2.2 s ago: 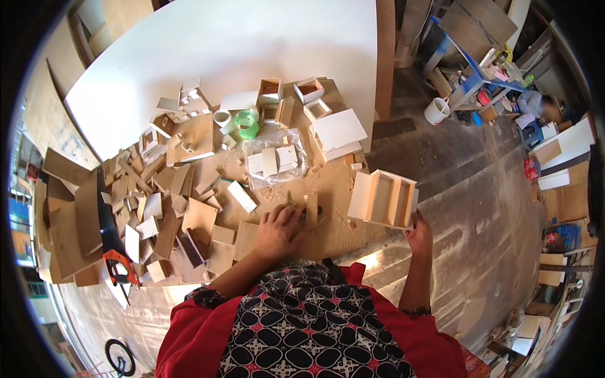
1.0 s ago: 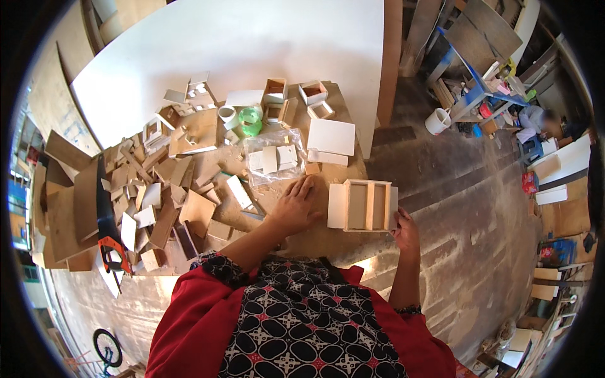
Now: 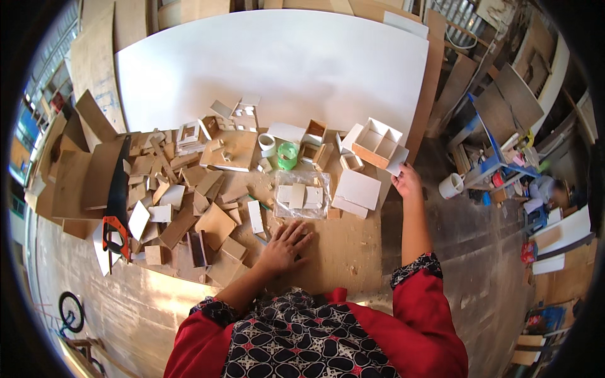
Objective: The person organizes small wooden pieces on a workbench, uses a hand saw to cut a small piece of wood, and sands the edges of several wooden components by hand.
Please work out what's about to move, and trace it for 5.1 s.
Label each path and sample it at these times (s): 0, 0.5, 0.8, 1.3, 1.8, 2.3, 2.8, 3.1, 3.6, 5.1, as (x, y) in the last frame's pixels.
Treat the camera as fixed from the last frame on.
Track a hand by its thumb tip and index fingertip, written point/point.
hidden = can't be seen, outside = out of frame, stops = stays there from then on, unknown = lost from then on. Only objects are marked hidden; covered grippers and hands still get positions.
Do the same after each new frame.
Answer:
miniature wooden shelf unit: (377, 145) (357, 135) (355, 137) (355, 138) stops
white rectangular panel: (301, 197) (301, 197) (301, 197) (301, 197) (301, 197) (301, 197) (301, 197) (301, 197) (301, 197) (289, 213)
right hand: (399, 162)/(399, 159) (367, 158)/(368, 153) (361, 166)/(364, 166) (360, 165)/(364, 164) (364, 165)/(370, 170) (365, 164)/(374, 173) (375, 160)/(376, 167) (378, 168)/(377, 174) (308, 204)/(302, 178) (304, 215)/(299, 203)

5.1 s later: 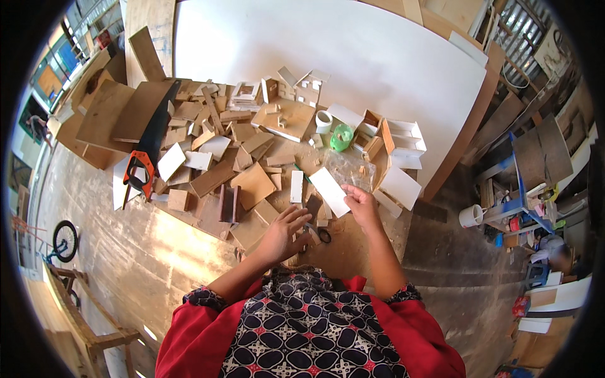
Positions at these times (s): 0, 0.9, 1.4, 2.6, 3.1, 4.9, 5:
white rectangular panel: (330, 192) (319, 230) (324, 223) (303, 158) stops
left hand: (309, 237)/(309, 216) (302, 219)/(306, 221) (303, 212)/(310, 213) (247, 250)/(246, 253) (246, 260)/(256, 261) (198, 235)/(208, 220) (200, 226)/(211, 214)
right hand: (344, 198)/(341, 186) (328, 231)/(325, 227) (342, 227)/(339, 222) (293, 192)/(295, 175) (287, 253)/(301, 227) (105, 272)/(96, 258) (91, 255)/(88, 251)

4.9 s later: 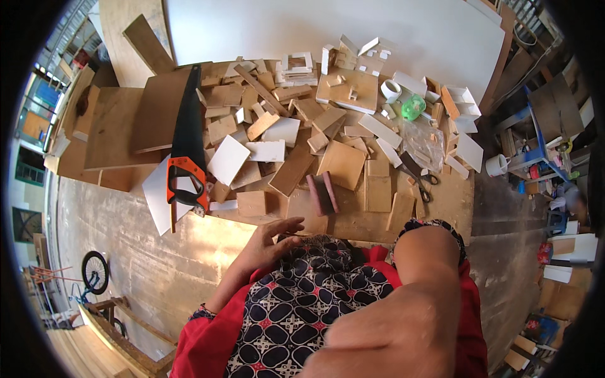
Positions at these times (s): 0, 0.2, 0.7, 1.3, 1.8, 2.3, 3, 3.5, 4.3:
hand saw with orange handle: (188, 142) (188, 142) (188, 142) (187, 141) (180, 135) (178, 139) (178, 139) (173, 137) (141, 136)
dark brown plywood board: (159, 112) (159, 112) (159, 112) (159, 112) (159, 114) (156, 104) (143, 106) (148, 113) (147, 111)
left hand: (298, 240)/(301, 218) (303, 231)/(305, 211) (233, 194)/(238, 194) (199, 193)/(176, 166) (161, 144)/(168, 139) (148, 129)/(147, 126) (131, 130)/(129, 126) (126, 140)/(116, 145) (130, 150)/(116, 129)
right hand: (323, 374)/(309, 373) outside (270, 146)/(271, 129) (233, 153)/(238, 134) (178, 166)/(180, 128) (202, 222)/(181, 193) (205, 210)/(183, 196) (201, 215)/(182, 195) (197, 109)/(205, 92)

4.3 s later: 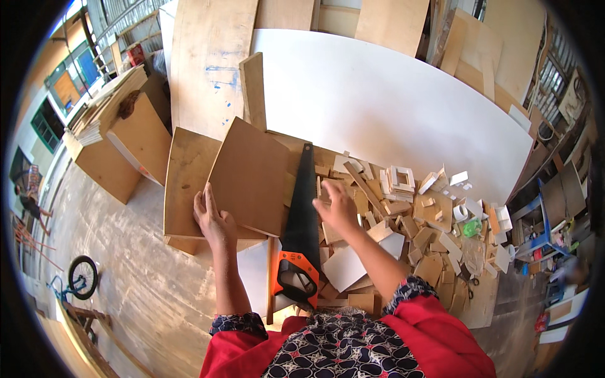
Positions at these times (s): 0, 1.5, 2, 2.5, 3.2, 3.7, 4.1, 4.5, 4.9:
small reddish plywood square: hidden hidden (322, 172) (371, 219) (323, 275) (304, 295) (295, 279) (299, 274) (302, 271)
thin tan plywood piece: hidden hidden hidden hidden hidden hidden hidden (332, 209) (338, 221)
left hand: (216, 215)/(207, 184) (279, 230)/(269, 206) (320, 260)/(318, 223) (318, 262)/(313, 224) (318, 279)/(318, 259) (294, 297)/(297, 281) (285, 280)/(287, 265) (290, 276)/(290, 262) (293, 271)/(297, 258)
right hand: (314, 201)/(324, 184) (343, 199)/(346, 197) (328, 179)/(332, 177) (384, 215)/(387, 215) (341, 262)/(340, 265) (352, 206)/(354, 194) (320, 223)/(327, 210) (340, 202)/(343, 205) (362, 222)/(360, 218)

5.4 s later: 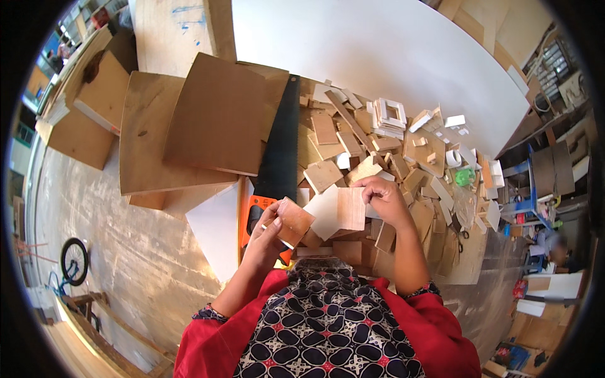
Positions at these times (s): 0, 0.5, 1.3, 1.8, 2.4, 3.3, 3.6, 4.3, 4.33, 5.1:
small reddish plywood square: (292, 222) (307, 228) (286, 226) (288, 225) (284, 226) (297, 223) (302, 224) (321, 201) (321, 206) (318, 199)
thin tan plywood piece: (351, 208) (370, 210) stops
small pale plywood block: (349, 144) (347, 142) (359, 170) (352, 189) (346, 197) (346, 197) (346, 197) (329, 200) (325, 204) (279, 223)
pinkish-tan plywood rectangle: (324, 129) (324, 129) (324, 129) (324, 129) (324, 129) (366, 173) (385, 187) (385, 192) stops
left hand: (280, 220)/(284, 203) (289, 233)/(290, 210) (277, 234)/(277, 209) (279, 235)/(279, 211) (277, 235)/(275, 212) (284, 233)/(286, 211) (287, 233)/(289, 211) (324, 225)/(309, 187) (324, 224)/(311, 188) (270, 215)/(279, 204)
right hand: (369, 198)/(365, 200) (348, 151)/(355, 139) (366, 163)/(366, 165) (360, 186)/(358, 186) (340, 147)/(338, 143) (370, 190)/(373, 167) (382, 196)/(390, 176) (341, 217)/(337, 191) (341, 216)/(334, 193) (322, 129)/(336, 127)

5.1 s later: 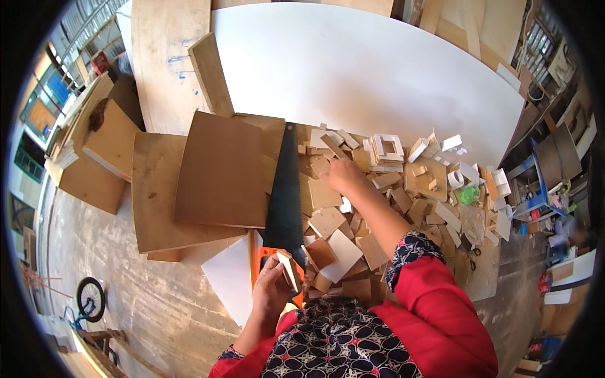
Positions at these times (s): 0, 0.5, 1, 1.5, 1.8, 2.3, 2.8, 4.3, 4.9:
small pale plywood block: (288, 271) (282, 271) (280, 268) (280, 268) (279, 273) (279, 270) (280, 270) (268, 257) (265, 262)
light wood rectangle: (320, 166) (326, 159) (355, 176) (353, 230) stops
long narrow wood strip: (337, 150) (337, 150) (337, 150) (337, 150) (337, 150) (337, 150) (337, 150) (300, 183) (284, 211)
small narrow wood block: (302, 149) (302, 149) (302, 149) (302, 149) (301, 150) (322, 170) (326, 169) hidden hidden
left hand: (279, 265)/(286, 255) (284, 279)/(297, 261) (282, 276)/(296, 259) (283, 274)/(295, 259) (283, 280)/(293, 262) (284, 275)/(292, 262) (285, 274)/(290, 262) (274, 261)/(276, 245) (273, 269)/(272, 251)
right hand: (322, 174)/(335, 169) (324, 156)/(328, 155) (368, 169)/(346, 170) (326, 181)/(328, 169) (302, 158)/(305, 150) (323, 175)/(329, 170) (336, 137)/(348, 134) (293, 149)/(294, 152) (343, 174)/(346, 153)

